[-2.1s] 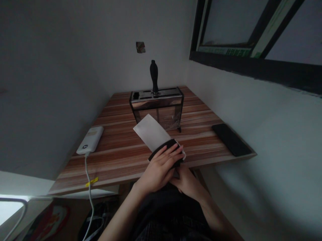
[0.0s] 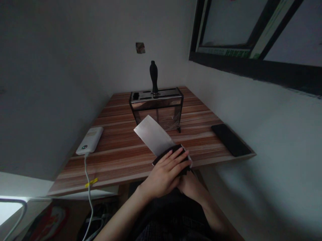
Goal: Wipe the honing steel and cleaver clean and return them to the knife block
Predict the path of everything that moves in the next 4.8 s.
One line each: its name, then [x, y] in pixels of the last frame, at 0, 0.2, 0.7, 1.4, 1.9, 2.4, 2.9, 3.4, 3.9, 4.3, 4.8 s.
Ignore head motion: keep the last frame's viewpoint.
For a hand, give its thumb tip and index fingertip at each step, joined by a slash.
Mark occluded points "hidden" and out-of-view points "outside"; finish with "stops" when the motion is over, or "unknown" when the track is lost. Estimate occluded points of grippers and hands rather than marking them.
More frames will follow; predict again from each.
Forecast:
steel cleaver: [158, 140] [156, 137] [160, 146] [169, 155] [163, 148] [158, 142] [160, 146] [164, 150] [162, 143] [161, 142] [163, 148]
black cloth with white edges: [171, 156] [164, 147] [143, 127] [154, 139] [174, 162] [168, 153] [143, 127] [149, 134] [174, 160] [171, 153] [146, 132]
left hand: [176, 174]/[191, 163] [169, 162]/[181, 148] [151, 135]/[156, 120] [165, 152]/[172, 138] [184, 182]/[196, 169] [177, 171]/[188, 158] [151, 134]/[157, 123] [158, 143]/[164, 133] [186, 179]/[196, 167] [180, 170]/[189, 156] [155, 141]/[161, 128]

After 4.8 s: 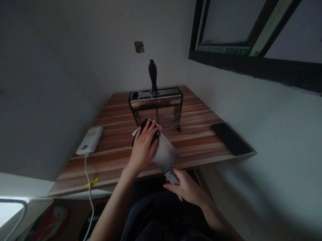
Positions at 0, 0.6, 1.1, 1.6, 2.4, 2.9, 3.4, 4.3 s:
steel cleaver: [163, 148] [163, 149] [162, 143] [161, 145] [160, 148] [160, 142] [161, 143] [161, 146]
black cloth with white edges: [145, 132] [147, 132] [170, 155] [166, 149] [143, 132] [166, 150] [170, 156] [143, 128]
left hand: [155, 140]/[160, 128] [157, 140]/[161, 129] [181, 171]/[188, 159] [176, 165]/[183, 153] [152, 138]/[156, 127] [177, 166]/[184, 154] [181, 173]/[190, 162] [152, 133]/[156, 123]
right hand: [164, 186]/[168, 183] [165, 187]/[168, 183] [170, 183]/[166, 180] unknown

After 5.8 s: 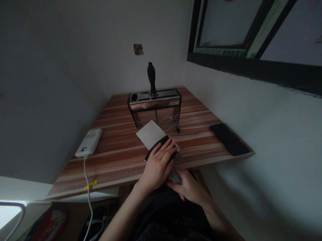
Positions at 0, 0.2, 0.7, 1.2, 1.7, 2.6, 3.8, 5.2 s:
steel cleaver: hidden [165, 151] [161, 148] [158, 140] [161, 143] [160, 148] hidden [159, 142]
black cloth with white edges: [162, 147] [150, 137] [143, 132] [164, 148] [170, 153] [142, 131] [167, 151] [167, 151]
left hand: [171, 160]/[178, 148] [160, 146]/[166, 136] [152, 138]/[156, 128] [174, 163]/[182, 151] [180, 170]/[188, 158] [151, 138]/[156, 127] [177, 167]/[186, 156] [178, 167]/[186, 157]

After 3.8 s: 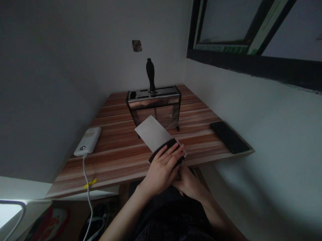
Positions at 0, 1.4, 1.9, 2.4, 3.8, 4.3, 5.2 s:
steel cleaver: hidden [159, 140] [159, 140] [160, 145] [165, 138] [178, 137] [207, 116]
black cloth with white edges: [167, 149] [167, 150] [168, 151] [141, 128] [172, 155] [151, 138] [166, 150]
left hand: [177, 165]/[185, 154] [178, 166]/[186, 155] [179, 167]/[187, 156] [149, 135]/[154, 124] [177, 169]/[187, 159] [150, 142]/[153, 134] [166, 153]/[171, 143]

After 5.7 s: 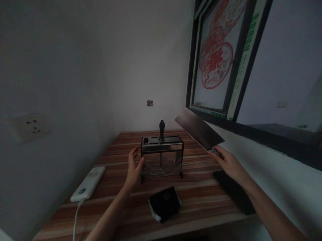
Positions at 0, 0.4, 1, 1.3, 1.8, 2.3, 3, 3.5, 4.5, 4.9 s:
steel cleaver: [201, 133] [196, 121] [186, 119] [187, 117] [185, 121] [174, 123] [170, 150] [169, 155] stops
left hand: [142, 157]/[137, 148] [145, 161]/[142, 153] stops
right hand: [210, 153]/[209, 153] [212, 130]/[212, 127] [206, 116]/[205, 113] [204, 115]/[204, 111] [203, 117]/[202, 113] [183, 113]/[188, 108] [178, 131]/[175, 128] [168, 134]/[169, 133] [179, 132]/[170, 126] [187, 149]/[184, 138]

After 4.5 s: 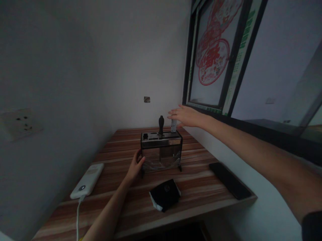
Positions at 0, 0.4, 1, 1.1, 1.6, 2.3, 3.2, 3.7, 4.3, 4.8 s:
steel cleaver: [169, 149] [169, 149] [170, 150] [170, 151] [171, 148] [191, 143] stops
clear knife block with metal top: [161, 149] [161, 149] [161, 149] [162, 149] [163, 148] [186, 143] stops
left hand: [144, 157]/[142, 149] [145, 157]/[141, 148] [145, 153]/[142, 141] [145, 153]/[143, 141] [148, 150]/[146, 140] [172, 144]/[168, 134] [174, 145]/[171, 135] [174, 147]/[171, 135] [173, 147]/[169, 136] [164, 152]/[162, 144]
right hand: [178, 127]/[169, 121] [186, 143]/[183, 133] [180, 151]/[174, 140] [179, 151]/[174, 140] [182, 148]/[178, 138] [203, 144]/[199, 137] [205, 145]/[200, 138] [204, 145]/[200, 139] [203, 145]/[200, 139] [210, 144]/[207, 140]

